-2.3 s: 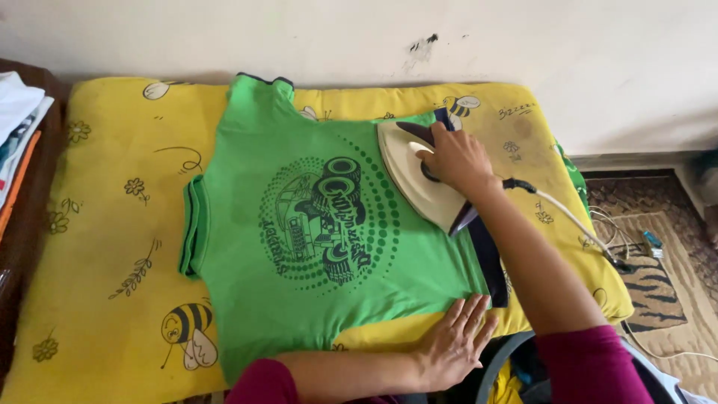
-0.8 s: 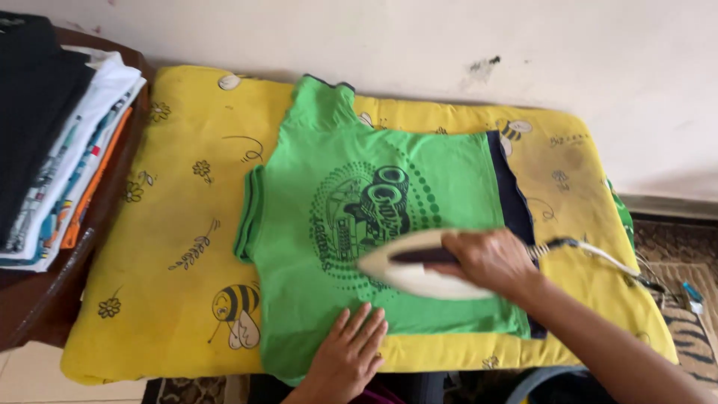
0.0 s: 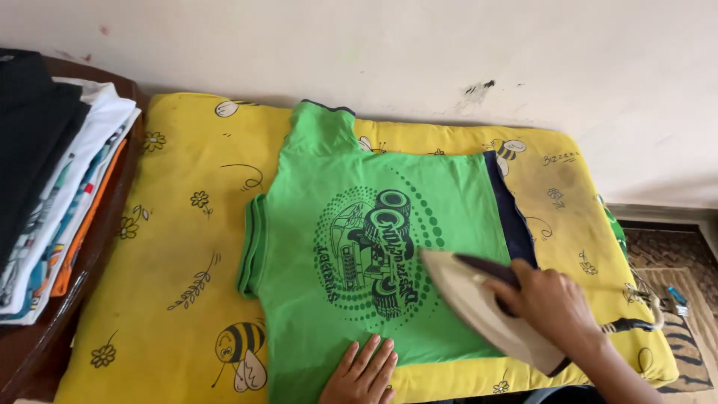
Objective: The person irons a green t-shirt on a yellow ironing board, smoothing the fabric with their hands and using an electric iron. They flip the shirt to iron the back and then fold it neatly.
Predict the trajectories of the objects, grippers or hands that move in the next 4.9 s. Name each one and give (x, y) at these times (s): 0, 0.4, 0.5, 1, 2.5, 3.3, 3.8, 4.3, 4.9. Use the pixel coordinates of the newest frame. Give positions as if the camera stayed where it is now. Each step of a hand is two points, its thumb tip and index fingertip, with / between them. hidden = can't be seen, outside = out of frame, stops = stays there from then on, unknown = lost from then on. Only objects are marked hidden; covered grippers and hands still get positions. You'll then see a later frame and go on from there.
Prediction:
cream and purple electric iron: (498, 309) (515, 190) (521, 210) (530, 204) (515, 339) (513, 356) (479, 331) (420, 176) (446, 226)
left hand: (398, 391)/(397, 353) (396, 391)/(395, 353) (397, 390)/(395, 352) (398, 394)/(397, 353) (394, 392)/(396, 355) (368, 401)/(378, 380) outside/(369, 390) outside/(368, 388) (370, 174)/(374, 162)
right hand: (487, 276)/(520, 282) (513, 156)/(540, 165) (521, 171)/(546, 185) (527, 171)/(557, 181) (512, 348)/(533, 330) (509, 375)/(537, 362) (469, 338)/(502, 330) (403, 158)/(435, 156) (448, 191)/(471, 183)

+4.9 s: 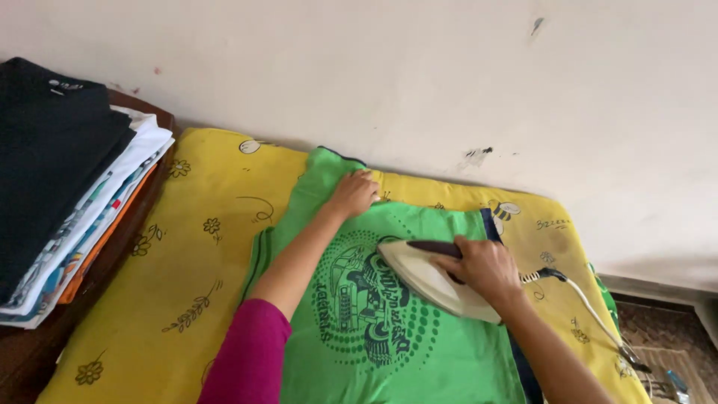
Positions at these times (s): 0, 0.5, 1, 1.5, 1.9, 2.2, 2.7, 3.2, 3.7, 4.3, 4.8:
cream and purple electric iron: (441, 277) (444, 240) (438, 225) (488, 337) (471, 255) (500, 359) (500, 235) (559, 369) (540, 290) outside (560, 388)
left hand: (372, 220)/(377, 209) (372, 194)/(368, 191) (372, 192)/(367, 189) (376, 194)/(374, 191) (438, 234)/(430, 213) (432, 238)/(433, 211) (432, 235)/(434, 209) (435, 235)/(434, 208) (435, 233)/(434, 209) (483, 333)/(471, 290) (482, 384)/(477, 328)
right hand: (444, 244)/(467, 239) (430, 223)/(455, 219) (425, 205)/(449, 205) (489, 302)/(481, 270) (472, 228)/(468, 204) (506, 328)/(496, 291) (505, 207)/(503, 187) (563, 342)/(552, 302) (555, 267)/(535, 236) (576, 402)/(562, 349) (572, 364)/(562, 322)

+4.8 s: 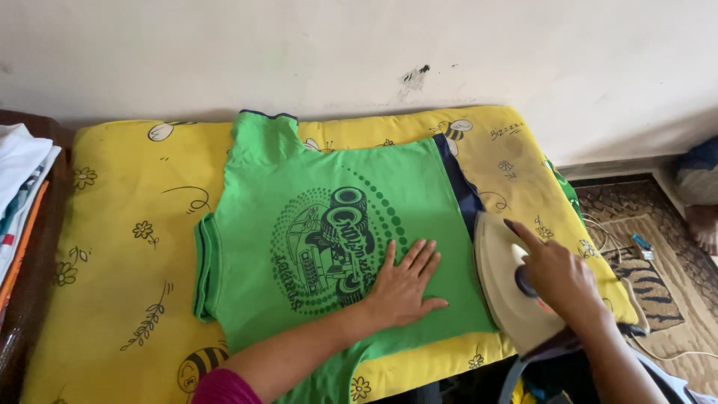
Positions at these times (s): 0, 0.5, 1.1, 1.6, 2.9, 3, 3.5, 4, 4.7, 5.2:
cream and purple electric iron: (521, 285) (555, 262) (367, 291) (464, 323) (356, 306) (351, 282) (271, 226) (297, 263) (276, 198) (405, 266)
left hand: (450, 302)/(439, 252) outside/(434, 345) (248, 375)/(222, 346) (249, 380)/(216, 349) (232, 381)/(195, 351) (234, 350)/(189, 321) (261, 319)/(217, 293) (256, 323)/(221, 297) (266, 324)/(231, 296) (267, 325)/(232, 294)
right hand: (528, 261)/(515, 225) (560, 252)/(554, 211) (350, 301)/(370, 267) (453, 329)/(483, 310) (337, 303)/(364, 279) (334, 283)/(363, 259) (247, 219)/(280, 191) (265, 258)/(294, 230) (246, 178)/(278, 167) (397, 233)/(377, 203)

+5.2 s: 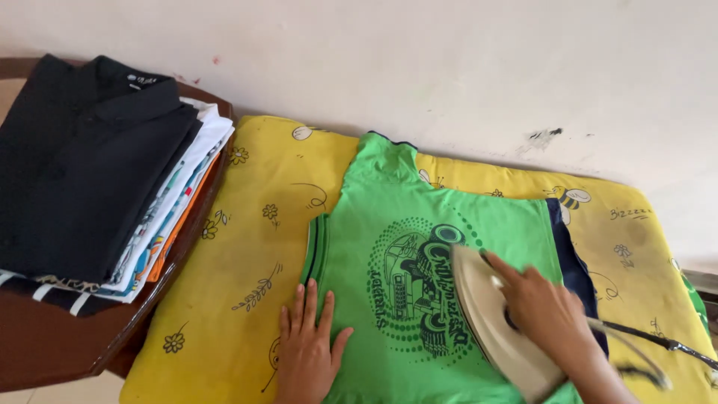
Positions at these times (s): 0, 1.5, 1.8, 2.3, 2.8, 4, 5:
cream and purple electric iron: (505, 320) (481, 280) (486, 295) (498, 278) (545, 283) (515, 227) (572, 261)
left hand: (352, 329)/(330, 290) (421, 176)/(414, 176) (420, 174)/(413, 176) (418, 174)/(417, 166) (500, 216)/(482, 194) (485, 195)/(462, 164) (505, 217)/(491, 192)
right hand: (505, 285)/(488, 248) (477, 235)/(471, 216) (491, 261)/(477, 230) (498, 239)/(491, 219) (552, 245)/(543, 227) (528, 191)/(515, 175) (579, 227)/(572, 208)

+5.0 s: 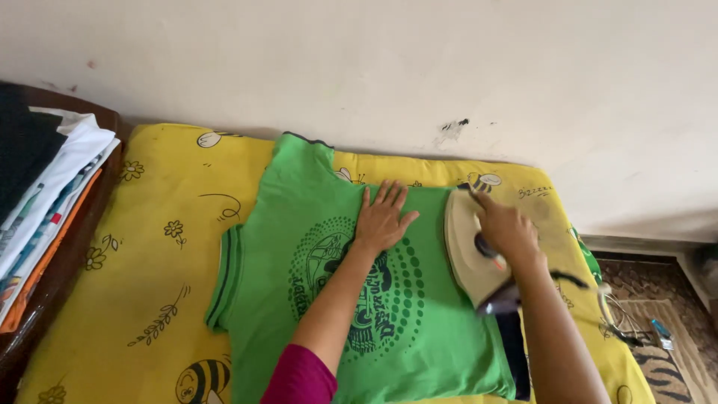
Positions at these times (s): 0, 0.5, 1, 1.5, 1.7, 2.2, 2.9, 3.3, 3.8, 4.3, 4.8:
cream and purple electric iron: (478, 248) (519, 338) (493, 321) (416, 310) (400, 363) (491, 381) (354, 389) (332, 271) (316, 216) (320, 225) (321, 229)
left hand: (417, 212)/(405, 189) (435, 287)/(431, 248) outside/(259, 360) (250, 379)/(230, 355) (247, 389)/(234, 366) outside/(221, 372) outside/(197, 379) outside/(250, 392) stops
right hand: (480, 216)/(474, 199) (523, 297)/(514, 274) (475, 298)/(499, 288) (401, 309)/(418, 287) (387, 373)/(406, 351) (488, 377)/(510, 365) (342, 400)/(366, 368) (314, 257)/(339, 241) (287, 188)/(315, 179) (295, 195)/(322, 187) (298, 195)/(326, 188)

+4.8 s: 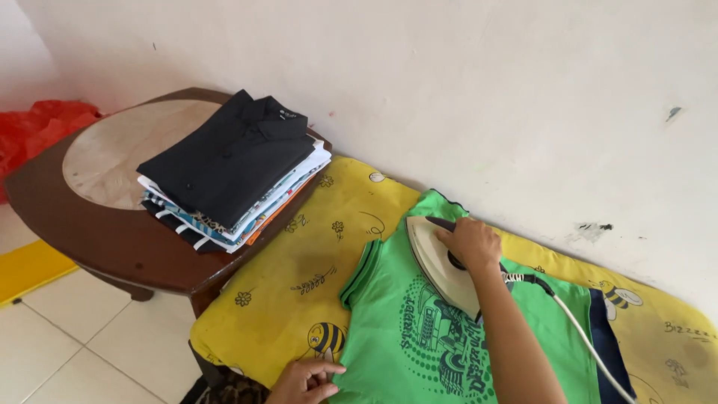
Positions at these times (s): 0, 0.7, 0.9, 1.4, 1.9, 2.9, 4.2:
cream and purple electric iron: (448, 263) (467, 305) (473, 318) (466, 254) (507, 335) (528, 281) (600, 374)
right hand: (440, 228)/(462, 232) (450, 274)/(477, 276) (456, 288)/(483, 289) (454, 224)/(475, 222) (487, 298)/(514, 301) (516, 249)/(546, 260) (594, 324)/(619, 349)

